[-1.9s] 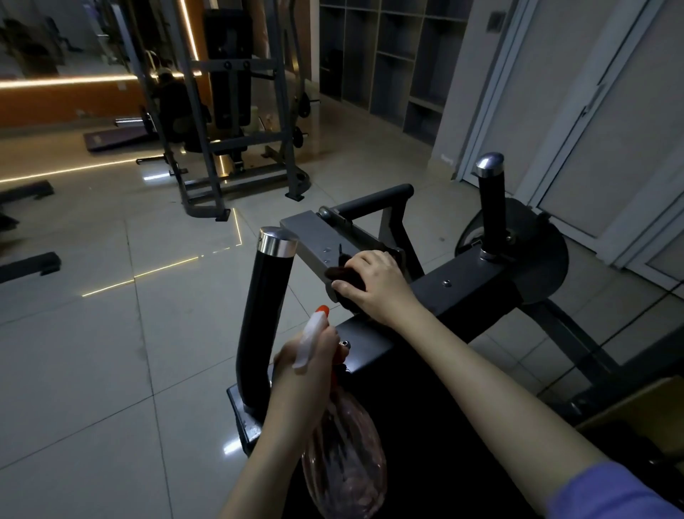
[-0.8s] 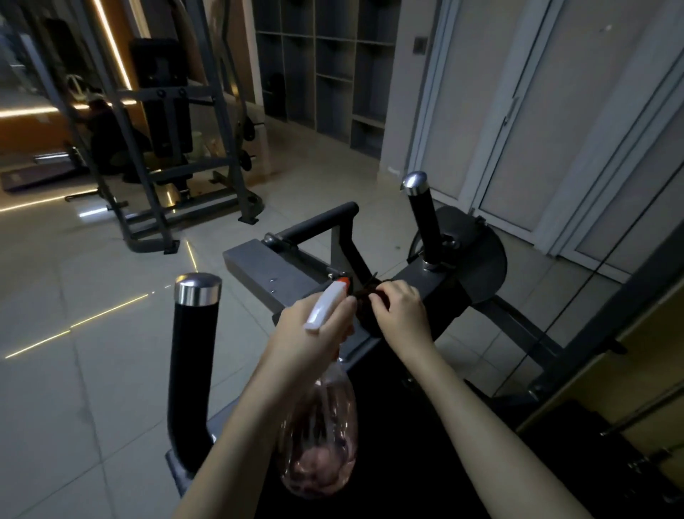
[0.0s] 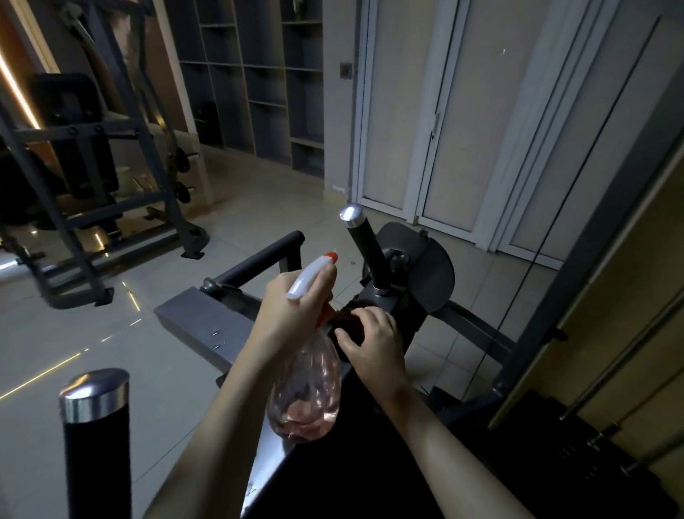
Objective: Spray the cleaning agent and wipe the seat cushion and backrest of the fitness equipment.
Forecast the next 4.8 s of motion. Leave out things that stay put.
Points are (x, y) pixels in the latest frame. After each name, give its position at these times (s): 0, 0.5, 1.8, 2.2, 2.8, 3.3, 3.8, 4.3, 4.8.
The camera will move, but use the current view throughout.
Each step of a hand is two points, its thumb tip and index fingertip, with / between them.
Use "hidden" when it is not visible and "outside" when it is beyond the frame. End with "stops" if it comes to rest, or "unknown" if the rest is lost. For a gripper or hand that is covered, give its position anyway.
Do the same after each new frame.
pink spray bottle with white and red nozzle: (308, 362) (296, 368) hidden (308, 334) (314, 333) (315, 331) (314, 336) stops
dark towel: (348, 324) (346, 327) hidden (389, 272) (378, 269) (374, 268) (377, 234) (376, 234) (337, 223)
left hand: (336, 261)/(329, 300) (349, 271)/(331, 302) unknown

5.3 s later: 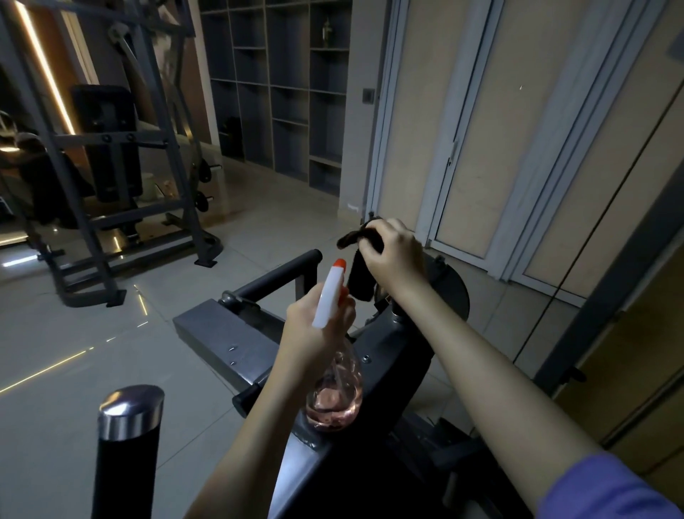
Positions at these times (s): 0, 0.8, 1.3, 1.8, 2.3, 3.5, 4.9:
pink spray bottle with white and red nozzle: (337, 366) (340, 360) (344, 360) (342, 361) (337, 362) (338, 362) (408, 487)
dark towel: (364, 257) (391, 275) (399, 295) (373, 285) (379, 288) (410, 319) (440, 380)
left hand: (351, 287)/(355, 302) (351, 287)/(344, 312) (357, 290)/(355, 306) (353, 286)/(346, 314) (349, 289)/(340, 318) (352, 294)/(348, 311) (429, 405)/(417, 401)
right hand: (368, 231)/(370, 224) (387, 264)/(393, 241) (389, 299)/(406, 275) (391, 275)/(374, 256) (375, 304)/(381, 307) (416, 299)/(415, 298) (448, 367)/(452, 363)

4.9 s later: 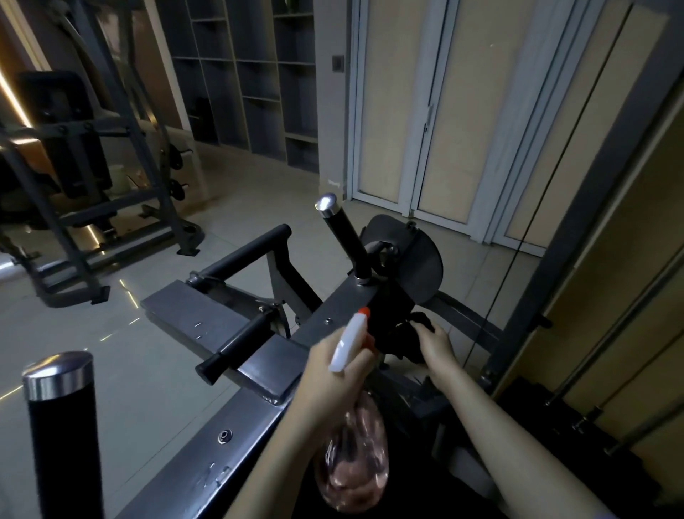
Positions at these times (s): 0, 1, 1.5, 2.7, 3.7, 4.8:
pink spray bottle with white and red nozzle: (353, 428) outside outside outside outside outside
dark towel: (404, 337) (411, 339) (395, 318) (369, 366) (353, 378) (320, 427)
left hand: (370, 354)/(364, 352) (361, 442)/(358, 440) (351, 470)/(352, 473) (356, 498)/(353, 483) outside outside
right hand: (410, 324)/(416, 321) (414, 322)/(422, 322) (390, 315)/(404, 313) (363, 365)/(373, 350) (349, 385)/(360, 362) (313, 437)/(329, 404)

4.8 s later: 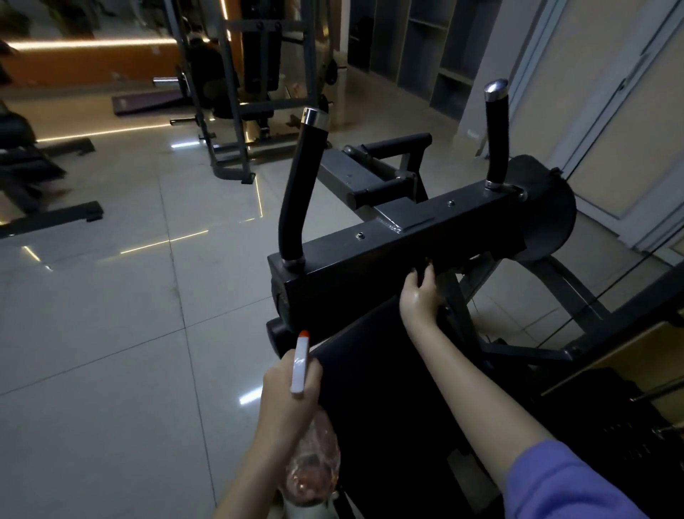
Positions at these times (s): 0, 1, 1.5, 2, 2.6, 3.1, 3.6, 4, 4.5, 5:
pink spray bottle with white and red nozzle: (313, 439) (201, 447) (157, 454) (163, 426) (177, 398) (172, 358) (155, 302) (162, 285) (224, 247) (245, 248)
dark towel: (419, 270) (347, 303) (316, 323) (316, 328) (284, 294) (282, 284) (276, 285) (283, 277) (287, 271) (267, 274)
left hand: (311, 360)/(310, 370) (236, 364)/(229, 379) (207, 377)/(192, 392) (212, 362)/(212, 377) (211, 332)/(215, 347) (208, 304)/(205, 320) (197, 271)/(205, 284) (215, 263)/(207, 259) (257, 240)/(260, 252) (272, 246)/(274, 260)
right hand: (414, 270)/(430, 261) (337, 301)/(364, 292) (304, 320)/(333, 315) (300, 327)/(332, 300) (267, 311)/(272, 297) (267, 302)/(273, 298) (258, 292)/(267, 297) (262, 297)/(273, 291) (267, 268)/(277, 282) (264, 268)/(270, 276)

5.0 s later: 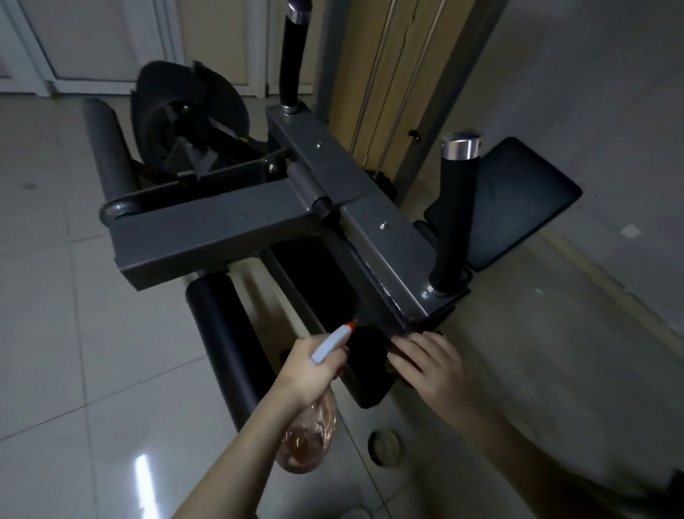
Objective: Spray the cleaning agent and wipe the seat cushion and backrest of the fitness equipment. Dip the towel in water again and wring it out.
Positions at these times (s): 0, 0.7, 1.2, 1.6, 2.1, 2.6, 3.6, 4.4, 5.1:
pink spray bottle with white and red nozzle: (311, 415) (272, 379) (264, 382) (269, 383) (268, 389) (278, 409) (395, 497) (375, 468) (360, 445)
dark towel: (406, 345) (363, 292) (343, 257) (352, 264) (326, 243) (348, 285) (441, 453) (400, 488) (388, 467)
left hand: (343, 352)/(339, 362) (303, 318)/(300, 330) (295, 325)/(296, 329) (299, 328)/(300, 335) (294, 339)/(294, 346) (308, 356)/(306, 363) (403, 473)/(400, 441) (379, 466)/(369, 444) (355, 443)/(355, 428)
right hand: (405, 346)/(393, 348) (361, 313)/(355, 298) (339, 290)/(331, 262) (352, 292)/(346, 275) (323, 274)/(320, 265) (354, 317)/(344, 308) (445, 448)/(439, 438) (404, 480)/(400, 479) (394, 461)/(392, 459)

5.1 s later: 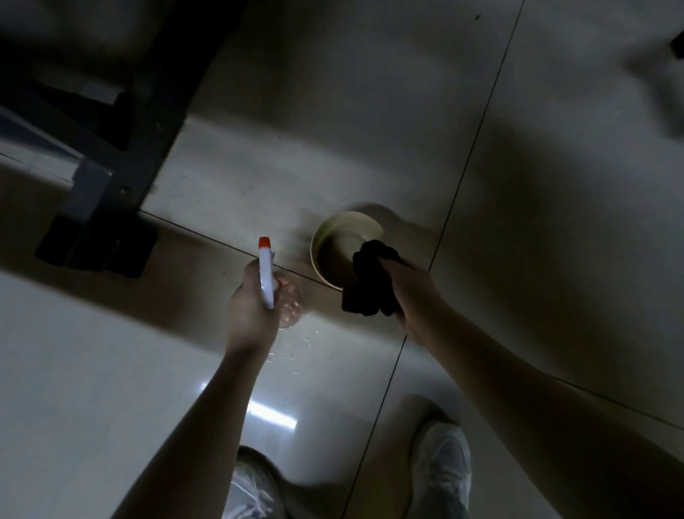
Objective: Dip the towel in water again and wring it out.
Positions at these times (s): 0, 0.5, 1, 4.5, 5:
dark towel: (372, 280) (367, 272) (363, 242) hidden (355, 260)
left hand: (282, 288)/(266, 262) (235, 296)/(237, 276) (347, 260)/(339, 250) unknown
right hand: (377, 262)/(370, 260) (376, 252)/(364, 258) (342, 232)/(341, 225) unknown

